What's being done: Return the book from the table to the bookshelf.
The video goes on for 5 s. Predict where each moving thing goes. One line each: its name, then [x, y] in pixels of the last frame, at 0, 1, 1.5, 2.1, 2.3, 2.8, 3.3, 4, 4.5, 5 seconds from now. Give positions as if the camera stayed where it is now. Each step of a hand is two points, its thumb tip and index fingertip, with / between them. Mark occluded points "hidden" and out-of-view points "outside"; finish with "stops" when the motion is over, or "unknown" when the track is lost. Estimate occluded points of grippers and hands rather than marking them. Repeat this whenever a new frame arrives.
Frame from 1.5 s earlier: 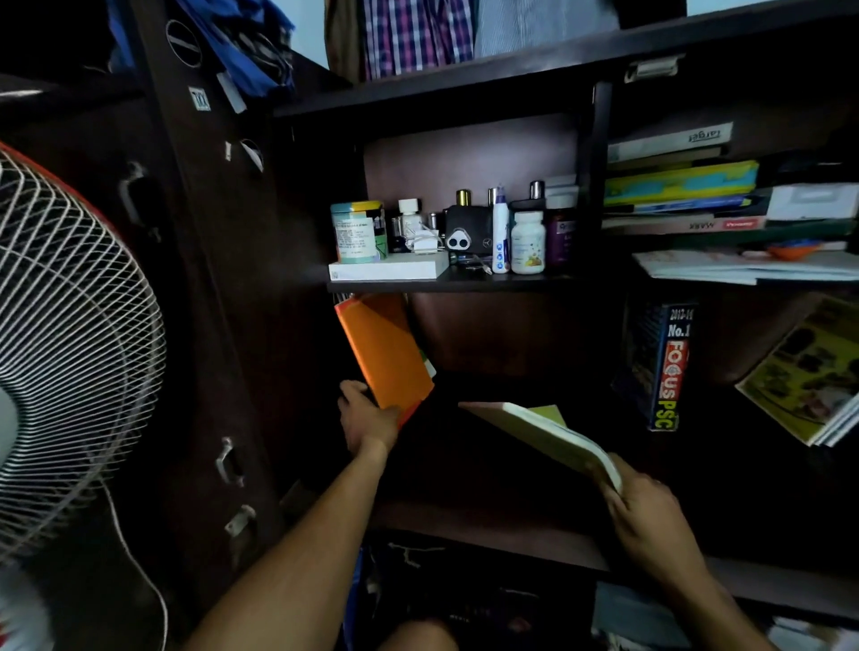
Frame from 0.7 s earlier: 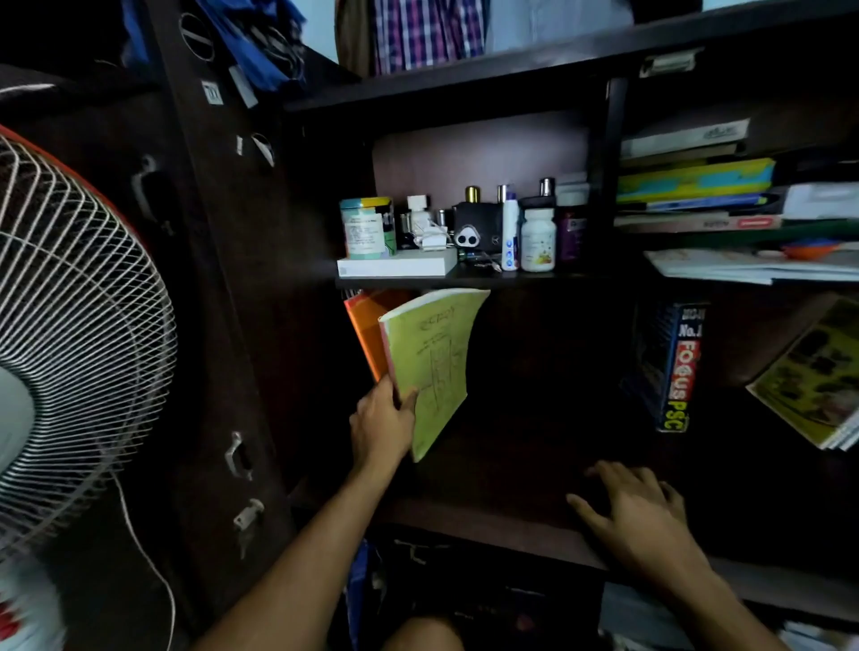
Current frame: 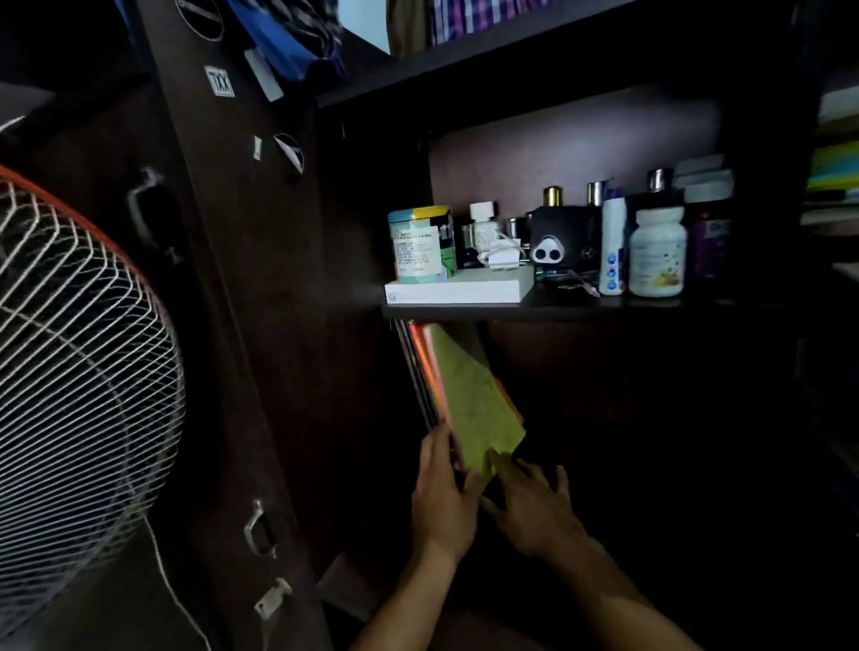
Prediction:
orange notebook: [429, 376] [449, 378] [454, 380] [465, 381] [457, 381] [448, 384] [495, 420] stops
large lime-green notebook: [476, 399] [476, 380] [480, 379] [488, 379] [481, 377] [479, 387] [612, 462] stops
bunch of dark and green notebooks: [416, 376] [423, 372] [436, 375] [452, 374] [444, 373] [431, 375] [470, 480] stops
left hand: [476, 470]/[451, 420] [470, 446]/[408, 400] [486, 439]/[445, 412] [492, 442]/[457, 414] [495, 442]/[441, 396] [483, 434]/[410, 396] outside unknown
right hand: [479, 491]/[493, 443] [482, 480]/[477, 435] [473, 474]/[484, 407] [488, 471]/[486, 408] [487, 473]/[490, 411] [520, 479]/[521, 436] outside unknown

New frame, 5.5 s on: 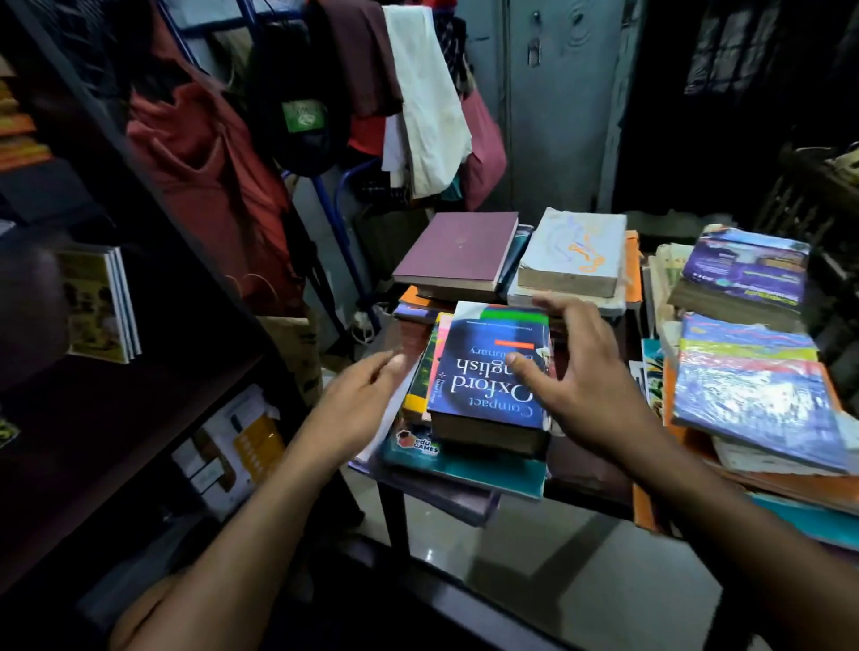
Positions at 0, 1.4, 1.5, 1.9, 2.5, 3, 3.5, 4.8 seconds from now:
blue Oxford English dictionary: [494, 373] [299, 365] [156, 399] outside outside [112, 346] [131, 308] [111, 300]
pink cartoon notebook: [440, 346] [238, 335] [100, 366] outside [5, 505] [63, 457] [92, 437] [92, 437]
waterfall notebook with yellow border: [421, 376] [161, 324] outside outside outside outside outside outside
bunch of yellow picture notebooks: [101, 305] [101, 305] [101, 305] [101, 305] [101, 305] [101, 305] [91, 301] [73, 307]
left hand: [404, 358]/[414, 362] [272, 370]/[221, 326] [135, 404]/[97, 356] outside outside [7, 495]/outside [83, 368]/[86, 335] [98, 360]/[106, 346]
right hand: [505, 361]/[522, 308] [317, 371]/[331, 337] [174, 402]/[206, 360] outside [22, 474]/[15, 415] [125, 378]/[157, 332] [144, 359]/[175, 321] [141, 346]/[147, 298]

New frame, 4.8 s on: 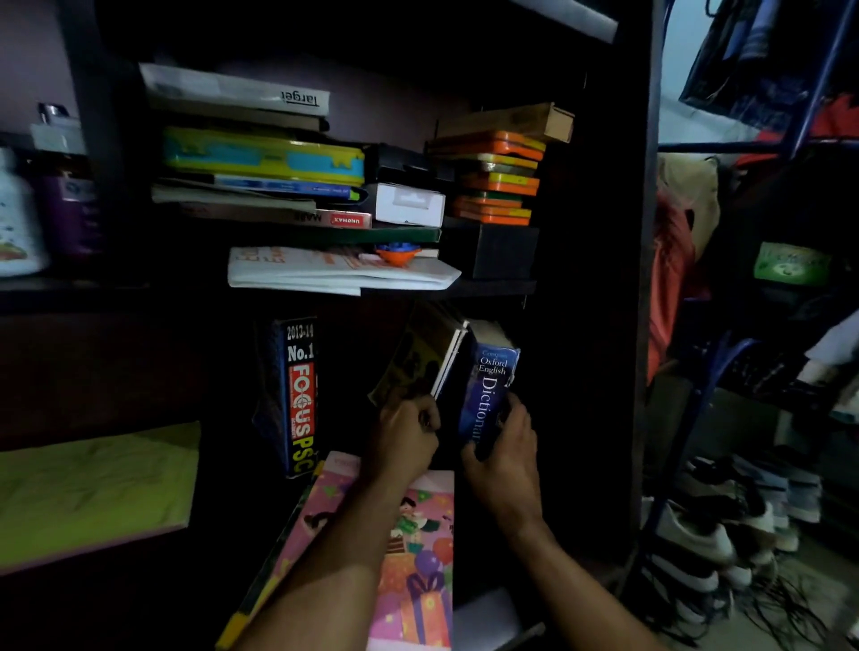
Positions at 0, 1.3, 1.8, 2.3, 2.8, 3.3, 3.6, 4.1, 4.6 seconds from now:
blue Oxford English dictionary: [486, 387] [456, 366] [435, 460] stops
pink cartoon notebook: [403, 557] [403, 557] [367, 556] [388, 553] [450, 521] [364, 533] [354, 556] [537, 433] [491, 408]
bunch of yellow picture notebooks: [424, 360] [426, 358] [412, 376] stops
left hand: [420, 434]/[437, 424] [436, 440]/[443, 404] [345, 491]/[326, 467] outside/[306, 546] outside/[333, 545] outside/[323, 514] outside/[334, 529] outside/[352, 540] [325, 590]/[335, 520]
right hand: [467, 445]/[502, 394] [439, 445]/[446, 417] [428, 518]/[457, 492] [418, 545]/[453, 513] [508, 500]/[506, 510] [382, 523]/[411, 502] [336, 550]/[344, 547] [547, 491]/[561, 444] [511, 457]/[522, 419]

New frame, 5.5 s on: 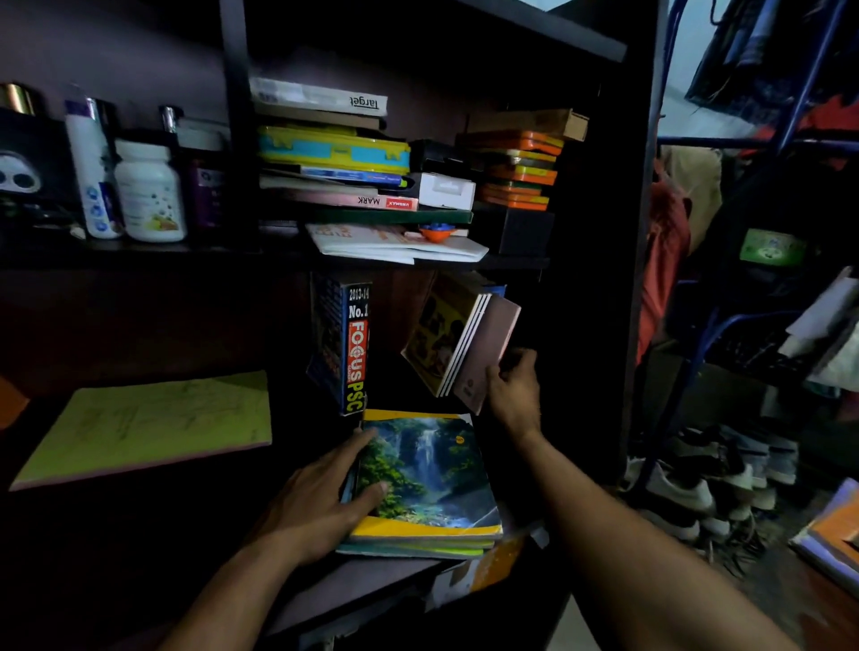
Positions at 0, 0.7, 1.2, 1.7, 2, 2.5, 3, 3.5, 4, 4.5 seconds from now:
pink cartoon notebook: [487, 352] [483, 351] [483, 351] [483, 351] [483, 351] [483, 351] [483, 351] [479, 320] [468, 344] [468, 344]
waterfall notebook with yellow border: [424, 474] [432, 463] [535, 418] [532, 374] [514, 349] [514, 348] [502, 342] [486, 314] [477, 340] [477, 340]
green parrot notebook: [424, 544] [424, 544] [424, 544] [424, 544] [424, 544] [424, 544] [424, 544] [424, 544] [403, 481] [456, 475]
left hand: [393, 482]/[378, 426] [376, 490]/[374, 417] [374, 491]/[384, 451] [374, 487]/[388, 443] [374, 485]/[394, 444] [374, 486]/[393, 441] [374, 486]/[393, 441] [372, 483]/[392, 438] [364, 480]/[390, 457] [373, 486]/[395, 464]
right hand: [492, 368]/[506, 364] [371, 483]/[424, 467] [557, 438]/[573, 420] [534, 398]/[550, 378] [495, 377]/[520, 361] [494, 389]/[526, 357] [472, 371]/[506, 352] [442, 354]/[485, 330] [384, 463]/[434, 432] [391, 515]/[446, 443]

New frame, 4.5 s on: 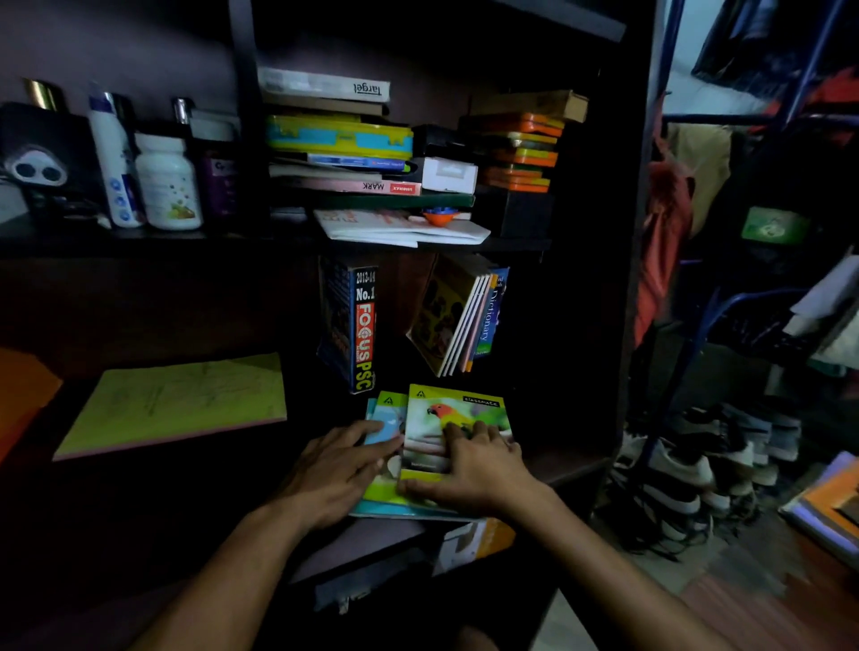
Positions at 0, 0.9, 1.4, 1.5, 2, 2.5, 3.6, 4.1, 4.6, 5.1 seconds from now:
green parrot notebook: [454, 436] [541, 328] [532, 331] [532, 324] [507, 332] [486, 319] stops
green unicorn notebook: [387, 450] [387, 450] [387, 450] [387, 450] [387, 450] [387, 450] [438, 466] [447, 465] [518, 427] [531, 343]
left hand: [381, 457]/[402, 438] [391, 462]/[408, 437] [390, 460]/[409, 435] [390, 460]/[409, 437] [389, 458]/[408, 433] [393, 461]/[390, 417] [378, 469]/[391, 413] [374, 453]/[391, 433] [391, 460]/[396, 431] [391, 454]/[398, 425]
right hand: [398, 482]/[450, 418] [555, 349]/[561, 330] [554, 346]/[559, 325] [549, 344]/[554, 318] [515, 350]/[526, 334] [506, 373]/[512, 384] [464, 391]/[467, 396] [372, 475]/[435, 434] [463, 382]/[478, 380] [560, 348]/[567, 328]

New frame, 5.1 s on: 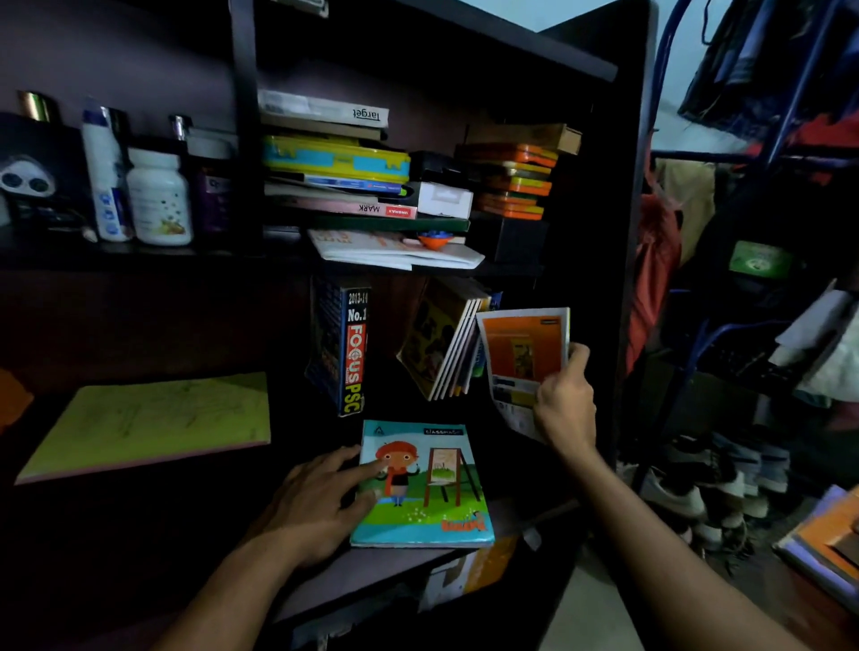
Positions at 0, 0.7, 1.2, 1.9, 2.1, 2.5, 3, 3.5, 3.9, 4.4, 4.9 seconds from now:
blue Oxford English dictionary: [493, 301] [493, 301] [493, 301] [493, 301] [493, 301] [493, 301] [493, 301] [493, 301] [493, 301] [484, 315] [473, 314]
waterfall notebook with yellow border: [470, 346] [470, 346] [470, 346] [470, 346] [470, 346] [470, 346] [470, 346] [470, 346] [470, 346] [454, 337] [456, 337]
green parrot notebook: [476, 346] [476, 346] [476, 346] [476, 346] [476, 346] [476, 346] [476, 346] [476, 346] [476, 346] [459, 338] [459, 337]
green unicorn notebook: [525, 369] [498, 353] [479, 343] [485, 343] [485, 343] [485, 343] [485, 343] [485, 343] [473, 344] [459, 345] [463, 341]
teal notebook with cartoon girl: [421, 483] [421, 483] [421, 483] [434, 489] [436, 493] [409, 455] [440, 391] [522, 357] [489, 360] [465, 341] [468, 339]
thick Focus PSC book: [346, 348] [346, 348] [346, 348] [346, 348] [346, 348] [346, 348] [346, 348] [347, 351] [349, 346] [405, 345] [413, 344]
left hand: [378, 482]/[387, 451] [377, 483]/[386, 452] [379, 487]/[385, 456] [401, 541]/[390, 448] [402, 526]/[383, 444] [364, 466]/[350, 451] [388, 484]/[393, 446] [373, 422]/[328, 369] [370, 393]/[325, 370] [403, 395]/[377, 348] [410, 411]/[387, 345]
right hand: [553, 374]/[561, 354] [509, 359]/[518, 339] [464, 377]/[482, 367] [454, 404]/[464, 401] [439, 428]/[464, 422] [462, 402]/[480, 406] [396, 443]/[405, 436] [522, 392]/[526, 383] [491, 383]/[497, 362] [455, 363]/[464, 344] [456, 372]/[465, 352]

